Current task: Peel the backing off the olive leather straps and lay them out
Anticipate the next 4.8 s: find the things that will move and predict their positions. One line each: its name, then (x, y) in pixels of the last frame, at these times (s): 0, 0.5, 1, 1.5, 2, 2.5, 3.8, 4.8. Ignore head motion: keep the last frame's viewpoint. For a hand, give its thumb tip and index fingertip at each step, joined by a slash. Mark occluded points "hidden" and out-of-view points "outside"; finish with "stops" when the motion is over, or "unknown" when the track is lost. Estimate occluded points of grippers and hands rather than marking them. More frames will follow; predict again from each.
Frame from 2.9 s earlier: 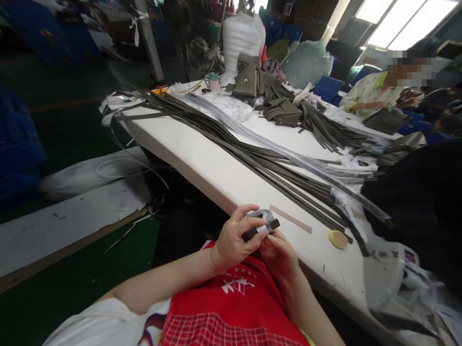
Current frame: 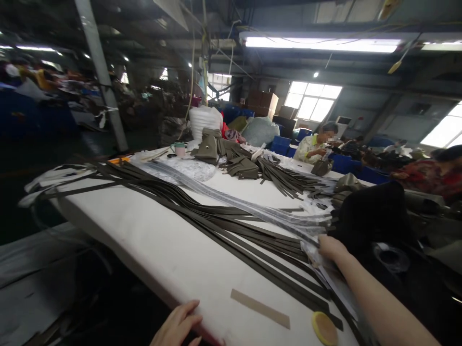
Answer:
plastic-sleeved olive strap: (249, 210) (200, 231) outside outside outside outside outside outside

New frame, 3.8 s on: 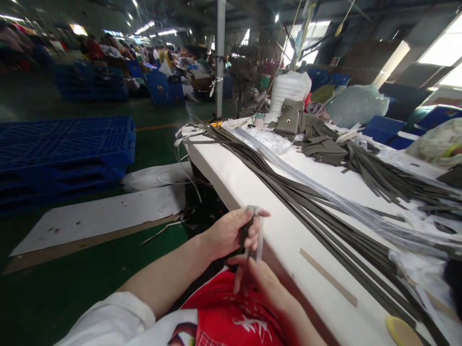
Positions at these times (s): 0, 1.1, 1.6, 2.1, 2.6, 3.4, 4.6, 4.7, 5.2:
plastic-sleeved olive strap: (255, 234) (247, 247) (261, 252) (267, 252) (240, 231) (249, 215) (276, 269) (273, 289) (260, 306)
tan and white paper strip: (328, 277) (328, 277) (328, 277) (328, 277) (328, 277) (328, 277) (328, 277) (328, 277) (324, 269)
left hand: (257, 212)/(267, 220) (251, 207)/(265, 223) (254, 233)/(257, 276) (257, 243)/(256, 259) (234, 200)/(251, 200) (236, 191)/(254, 212) (271, 239)/(279, 256) (280, 262)/(283, 261) (272, 280)/(268, 291)

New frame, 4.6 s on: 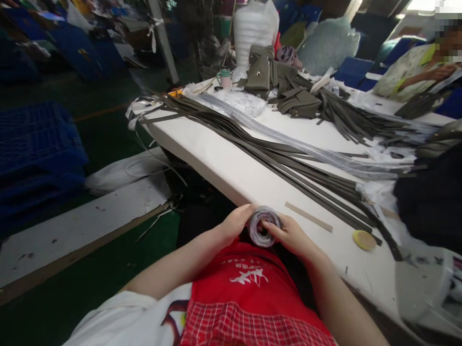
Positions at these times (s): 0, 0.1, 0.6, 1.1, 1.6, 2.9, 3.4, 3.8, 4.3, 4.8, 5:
plastic-sleeved olive strap: (264, 227) (264, 242) (255, 258) (253, 257) (252, 257) (254, 264) (250, 260) (254, 258) (249, 257) (270, 239) (274, 242)
tan and white paper strip: (309, 216) (309, 216) (306, 213) (303, 210) (276, 264) (266, 242) (260, 236) (262, 237) (259, 242) (287, 239) (293, 243)
left hand: (255, 202)/(265, 215) (266, 220)/(270, 218) (262, 236)/(261, 245) (262, 236)/(262, 243) (261, 235)/(264, 243) (261, 251)/(260, 260) (257, 240)/(254, 251) (261, 244)/(254, 239) (261, 249)/(257, 244) (282, 236)/(274, 232) (284, 236)/(276, 233)
right hand: (262, 225)/(259, 225) (261, 239)/(262, 239) (313, 221)/(314, 214) (312, 221)/(307, 223) (298, 267)/(310, 280) (260, 228)/(258, 245) (262, 237)/(260, 248) (260, 241)/(264, 249) (266, 251)/(254, 244) (363, 268)/(359, 249) outside

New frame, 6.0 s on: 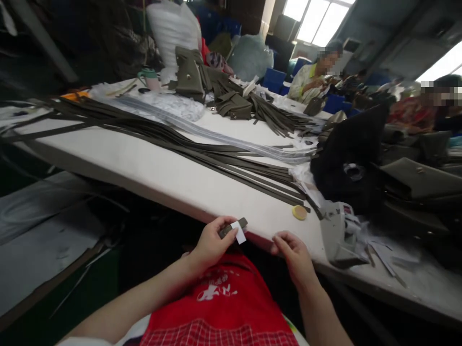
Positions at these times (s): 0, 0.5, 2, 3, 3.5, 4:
plastic-sleeved olive strap: (222, 235) (214, 225) (216, 226) (339, 188) (353, 170) hidden
tan and white paper strip: (225, 234) (220, 224) (221, 227) (338, 185) hidden hidden
small piece of clear tape: (269, 238) (227, 229) hidden hidden hidden hidden
right hand: (276, 238)/(276, 246) (229, 231)/(230, 240) (226, 235)/(220, 225) (327, 189)/(328, 198) (349, 170)/(354, 166) (330, 157)/(333, 159)

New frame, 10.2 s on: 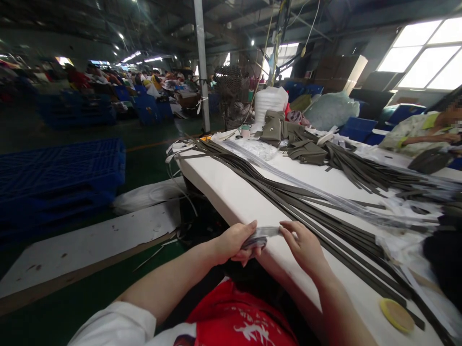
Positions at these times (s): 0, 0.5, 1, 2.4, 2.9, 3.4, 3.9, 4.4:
plastic-sleeved olive strap: (258, 236) (249, 217) (266, 253) (275, 293) (264, 301) stops
tan and white paper strip: hidden hidden hidden (414, 266) (289, 304) (267, 296) (272, 298) (276, 292)
left hand: (255, 219)/(259, 254) (255, 214)/(260, 214) (267, 233)/(269, 270) (281, 276)/(276, 286) (277, 271)/(276, 285) (271, 272)/(272, 285) (270, 270)/(270, 282) (271, 276)/(271, 283)
right hand: (282, 228)/(278, 230) (255, 257)/(251, 268) (276, 250)/(273, 262) (432, 277)/(429, 278) (290, 306)/(288, 309) (282, 309)/(283, 313) (281, 313)/(281, 317) (275, 295)/(274, 300)

